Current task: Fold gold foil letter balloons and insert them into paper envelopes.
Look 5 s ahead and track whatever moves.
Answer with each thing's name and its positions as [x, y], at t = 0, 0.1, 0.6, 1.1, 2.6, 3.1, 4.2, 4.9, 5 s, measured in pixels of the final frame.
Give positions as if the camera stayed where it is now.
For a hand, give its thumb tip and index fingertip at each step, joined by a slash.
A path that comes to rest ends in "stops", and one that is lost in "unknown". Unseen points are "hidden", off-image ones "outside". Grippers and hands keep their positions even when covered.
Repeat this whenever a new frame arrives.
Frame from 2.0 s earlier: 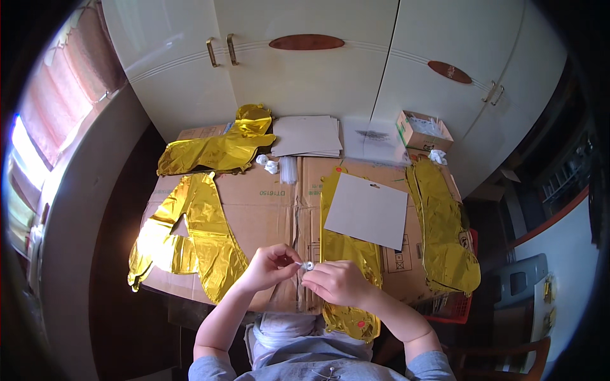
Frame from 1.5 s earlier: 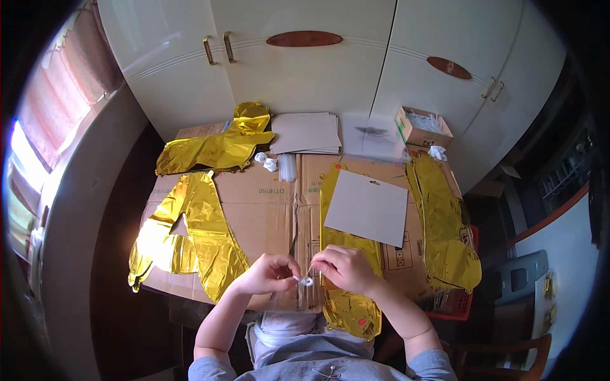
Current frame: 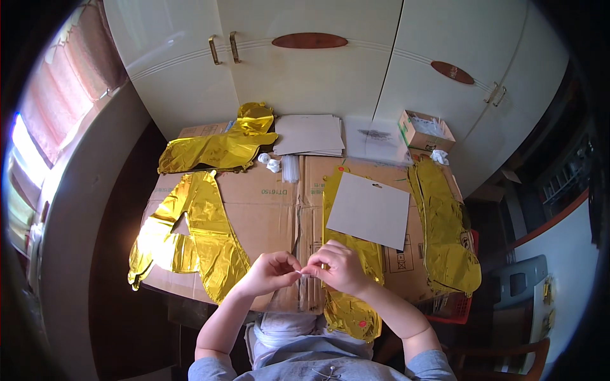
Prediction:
small white ribbon bundle: [305, 274] [307, 276] [306, 270] [305, 264] [262, 173] stops
grey card with hang slot: [369, 211] [369, 211] [369, 211] [369, 211] [372, 210] [373, 211] [358, 225] stops
left hand: [297, 274]/[298, 270] [296, 275]/[297, 271] [299, 270]/[298, 265] [296, 263]/[299, 260] [251, 183]/[252, 165] [330, 257]/[337, 229] [332, 240]/[345, 230] [334, 251]/[352, 242] [337, 253]/[353, 243]
right hand: [305, 267]/[311, 264] [304, 267]/[308, 263] [302, 267]/[310, 263] [308, 258]/[302, 262] [385, 217]/[388, 207] [375, 225]/[391, 205] [359, 245]/[371, 215] [356, 251]/[368, 217] [356, 251]/[368, 218]

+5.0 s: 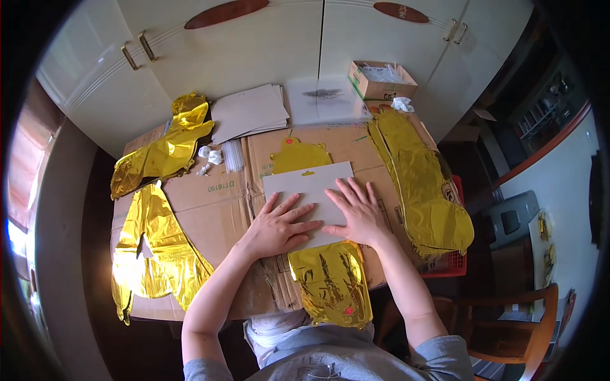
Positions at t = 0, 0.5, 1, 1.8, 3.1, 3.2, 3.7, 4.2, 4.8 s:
grey card with hang slot: [311, 207] [312, 207] [316, 207] [315, 206] [315, 209] [314, 209] [310, 228] [312, 255] [313, 255]
gold foil letter I balloon: [322, 253] [322, 253] [322, 253] [314, 208] [309, 207] [309, 207] [306, 222] [308, 246] [300, 244]
left hand: [304, 237]/[319, 223] [307, 239]/[320, 225] [307, 239]/[320, 225] [279, 231]/[293, 219] [345, 279]/[341, 238] [344, 278]/[342, 237] [349, 295]/[345, 254] [352, 318]/[352, 280] [350, 319]/[353, 283]

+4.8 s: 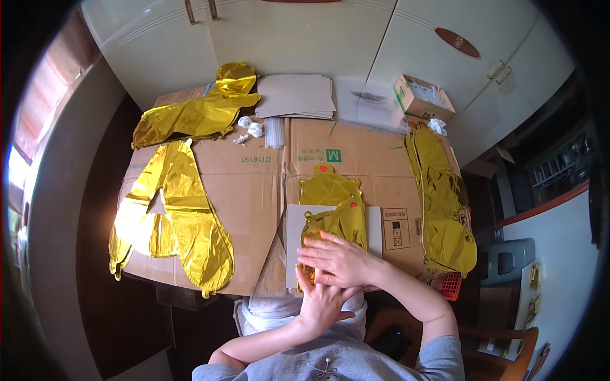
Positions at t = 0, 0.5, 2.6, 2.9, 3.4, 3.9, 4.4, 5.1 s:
grey card with hang slot: [334, 246] [334, 246] [334, 246] [335, 246] [417, 200] [424, 200] stops
right hand: [316, 280]/[300, 260] [348, 272]/[344, 224] [354, 203]/[365, 186] [368, 210]/[367, 193] [450, 184]/[451, 174] [373, 224]/[377, 211] [353, 230]/[363, 205] [350, 217]/[346, 206]

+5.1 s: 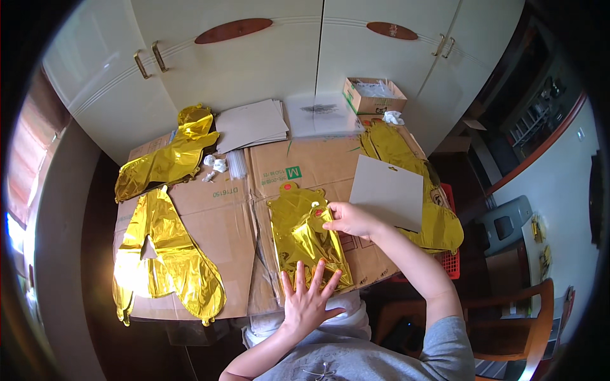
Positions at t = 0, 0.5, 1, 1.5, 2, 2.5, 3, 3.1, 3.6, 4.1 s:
right hand: [322, 226]/[316, 216] [319, 222]/[312, 216] [319, 227]/[317, 214] [326, 251]/[318, 228] [338, 277]/[325, 250] [340, 273]/[333, 262] [350, 297]/[344, 285] [350, 295]/[344, 284] [348, 268]/[343, 256] [317, 262]/[307, 250]

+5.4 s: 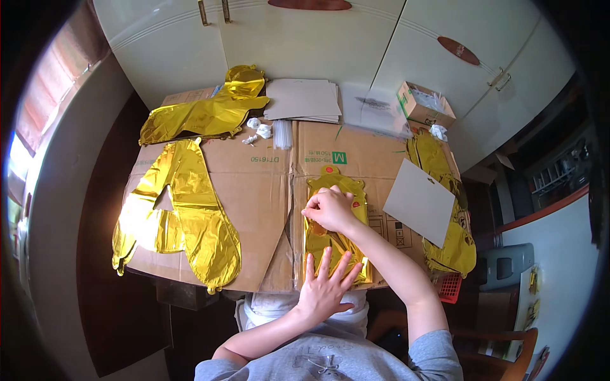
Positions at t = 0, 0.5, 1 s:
right hand: [303, 213]/[309, 213] [300, 212]/[308, 213] [306, 251]/[303, 199]

